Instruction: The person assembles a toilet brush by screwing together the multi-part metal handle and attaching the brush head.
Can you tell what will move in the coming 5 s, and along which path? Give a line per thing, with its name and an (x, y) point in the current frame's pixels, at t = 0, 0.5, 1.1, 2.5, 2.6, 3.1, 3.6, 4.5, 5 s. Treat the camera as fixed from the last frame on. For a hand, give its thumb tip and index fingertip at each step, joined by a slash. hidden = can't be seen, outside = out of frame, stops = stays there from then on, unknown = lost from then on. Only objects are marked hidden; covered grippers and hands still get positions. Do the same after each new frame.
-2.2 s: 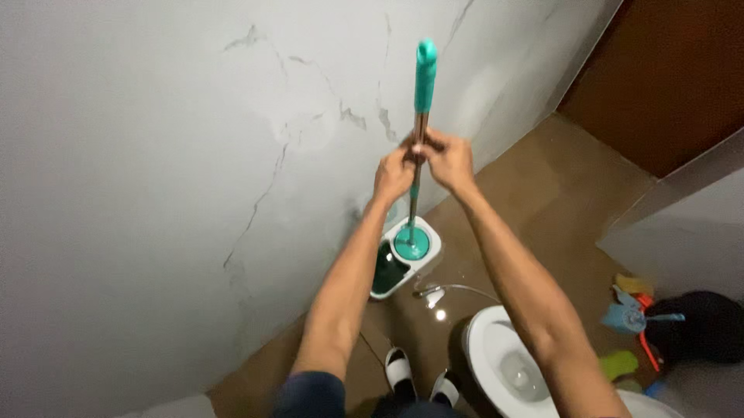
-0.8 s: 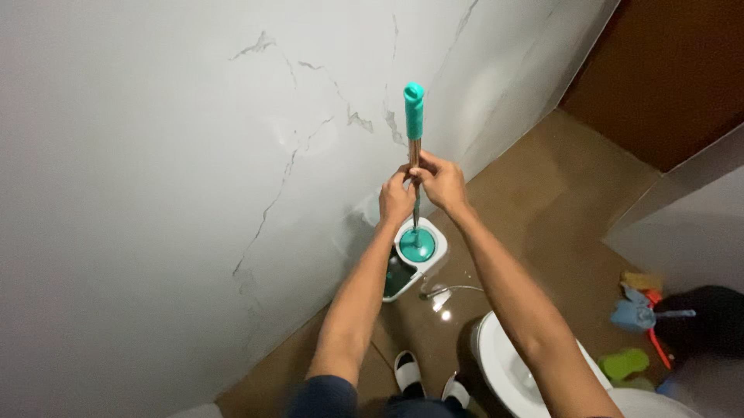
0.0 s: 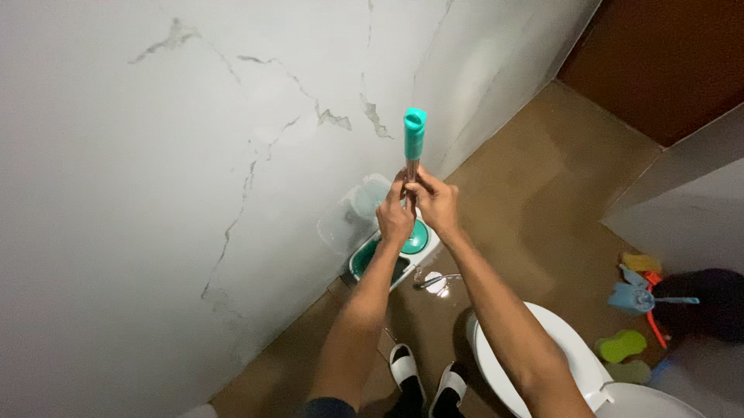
teal spin mop with metal handle: (412, 186) (411, 197) (413, 208) (490, 212) (499, 222) (521, 212) (562, 212) (576, 167) (582, 176)
left hand: (413, 190)/(404, 176) (411, 203)/(402, 185) (409, 216)/(405, 196) (466, 221)/(466, 200) (479, 222)/(481, 199) (500, 235)/(517, 209) (537, 229)/(551, 200) (543, 190)/(557, 159) (558, 197)/(565, 179)
right hand: (412, 185)/(416, 164) (411, 194)/(415, 179) (409, 210)/(413, 198) (554, 182)/(589, 136) (526, 208)/(570, 150) (524, 231)/(538, 199) (566, 226)/(580, 195) (567, 180)/(597, 147) (559, 223)/(614, 177)

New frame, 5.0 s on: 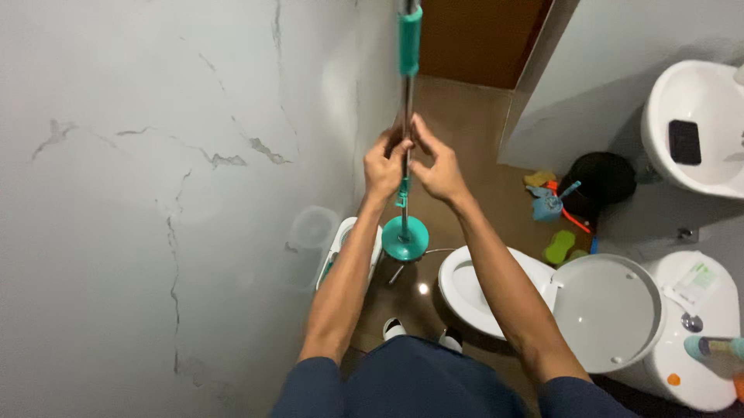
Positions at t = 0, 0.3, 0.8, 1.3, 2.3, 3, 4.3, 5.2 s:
teal spin mop with metal handle: (407, 122) (406, 119) (419, 125) (425, 127) (449, 125) (524, 134) (532, 136) outside
left hand: (406, 144)/(404, 130) (407, 131)/(402, 116) (424, 107)/(416, 92) (433, 86)/(424, 67) (445, 138)/(454, 119) (521, 152)/(527, 137) (536, 145)/(552, 121) outside
right hand: (407, 158)/(420, 112) (400, 204)/(417, 148) (410, 204)/(429, 135) (410, 184)/(420, 141) (439, 157)/(445, 131) (504, 163)/(514, 153) (518, 157)/(530, 139) outside

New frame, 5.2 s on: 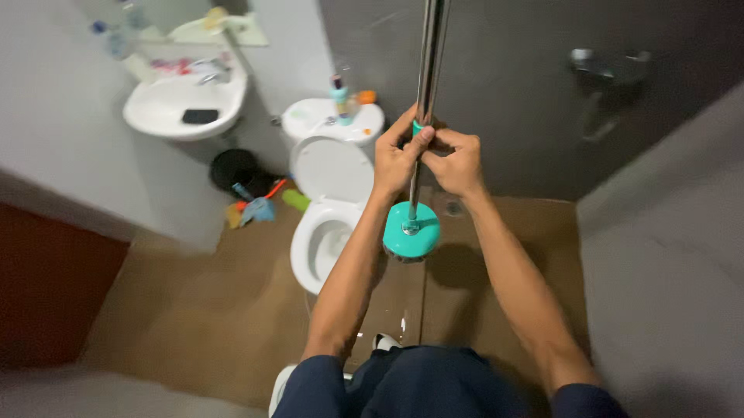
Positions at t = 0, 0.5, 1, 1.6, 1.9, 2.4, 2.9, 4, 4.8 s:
teal spin mop with metal handle: (422, 123) (582, 131) (644, 125) (655, 138) (652, 147) (603, 153) (595, 159) (523, 198) (518, 202)
left hand: (429, 129)/(426, 105) (589, 141)/(587, 112) (639, 147)/(643, 112) (741, 91)/outside (657, 161)/(671, 108) (643, 115)/(651, 45) (623, 150)/(631, 100) (519, 206)/(519, 188) (519, 221)/(524, 198)
right hand: (418, 142)/(419, 137) (566, 151)/(568, 142) (617, 148)/(622, 148) (600, 180)/(602, 170) outside (612, 137)/(621, 137) (603, 174)/(619, 154) (539, 171)/(546, 163) (535, 175)/(553, 161)

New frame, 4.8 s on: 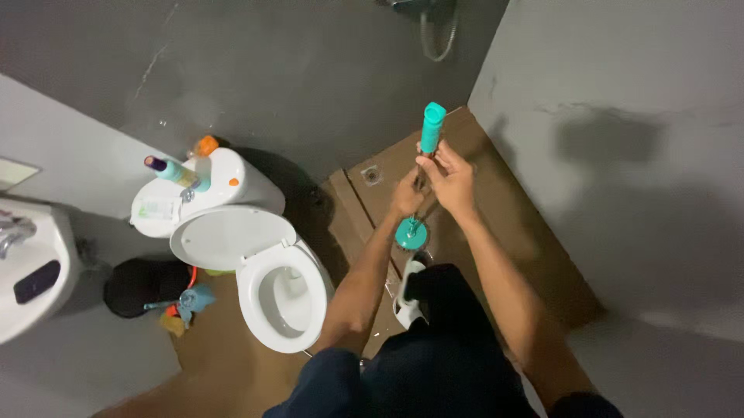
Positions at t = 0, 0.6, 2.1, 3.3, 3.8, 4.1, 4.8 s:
teal spin mop with metal handle: (422, 180) (452, 131) (528, 218) (577, 376) (542, 359) (543, 364) (584, 402)
left hand: (434, 187)/(425, 161) (454, 155)/(456, 139) (535, 203)/(546, 210) (561, 376)/(572, 383) (525, 359)/(532, 371) (519, 367)/(539, 384) (571, 394)/(578, 411)
right hand: (421, 159)/(428, 134) (459, 110)/(478, 81) (541, 223)/(567, 214) (601, 392)/(605, 401) (557, 366)/(564, 390) (560, 375)/(566, 412) (604, 405)/outside

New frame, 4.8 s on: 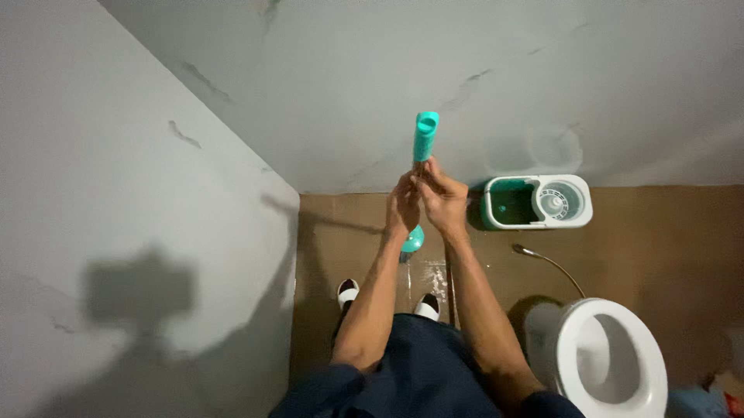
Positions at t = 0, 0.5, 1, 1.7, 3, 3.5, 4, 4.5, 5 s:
teal spin mop with metal handle: (418, 182) (322, 156) (266, 168) (373, 160) (359, 169) (288, 186) (310, 182) (388, 177) (423, 188)
left hand: (417, 187)/(418, 173) (328, 164)/(328, 147) (274, 160)/(274, 156) (374, 170)/(375, 154) (371, 173)/(370, 168) (298, 196)/(291, 183) (324, 193)/(316, 179) (392, 190)/(391, 173) (429, 201)/(431, 189)
right hand: (416, 180)/(427, 158) (313, 155)/(323, 130) (259, 166)/(258, 157) (376, 159)/(378, 145) (339, 160)/(342, 139) (272, 182)/(273, 168) (308, 177)/(308, 167) (389, 170)/(399, 165) (412, 175)/(420, 162)

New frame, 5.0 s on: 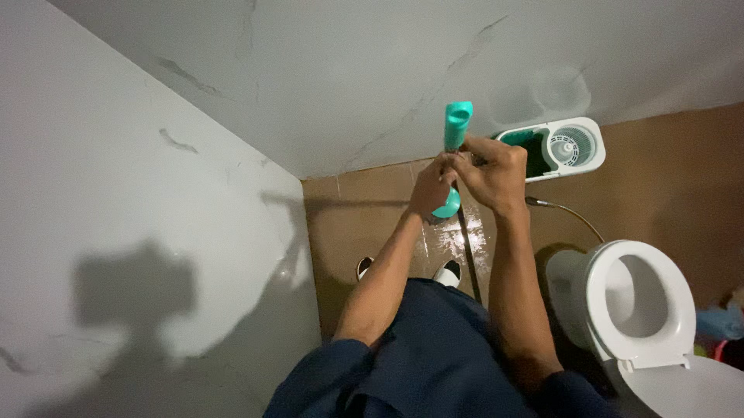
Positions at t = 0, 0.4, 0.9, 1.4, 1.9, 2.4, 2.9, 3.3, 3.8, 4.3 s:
teal spin mop with metal handle: (451, 161) (417, 164) (318, 187) (309, 181) (376, 151) (472, 129) (469, 143) (461, 148) (385, 160) (305, 188)
left hand: (453, 171)/(452, 158) (420, 176)/(421, 161) (333, 188)/(330, 182) (317, 185)/(314, 179) (387, 152)/(383, 150) (473, 136)/(472, 125) (463, 148)/(464, 142) (458, 160)/(457, 147) (390, 174)/(387, 161) (315, 195)/(309, 185)
right hand: (447, 151)/(455, 136) (406, 154)/(413, 137) (303, 191)/(315, 179) (308, 180)/(303, 167) (376, 146)/(395, 147) (484, 124)/(488, 116) (473, 134)/(487, 122) (463, 135)/(471, 122) (377, 150)/(382, 141) (291, 185)/(295, 169)

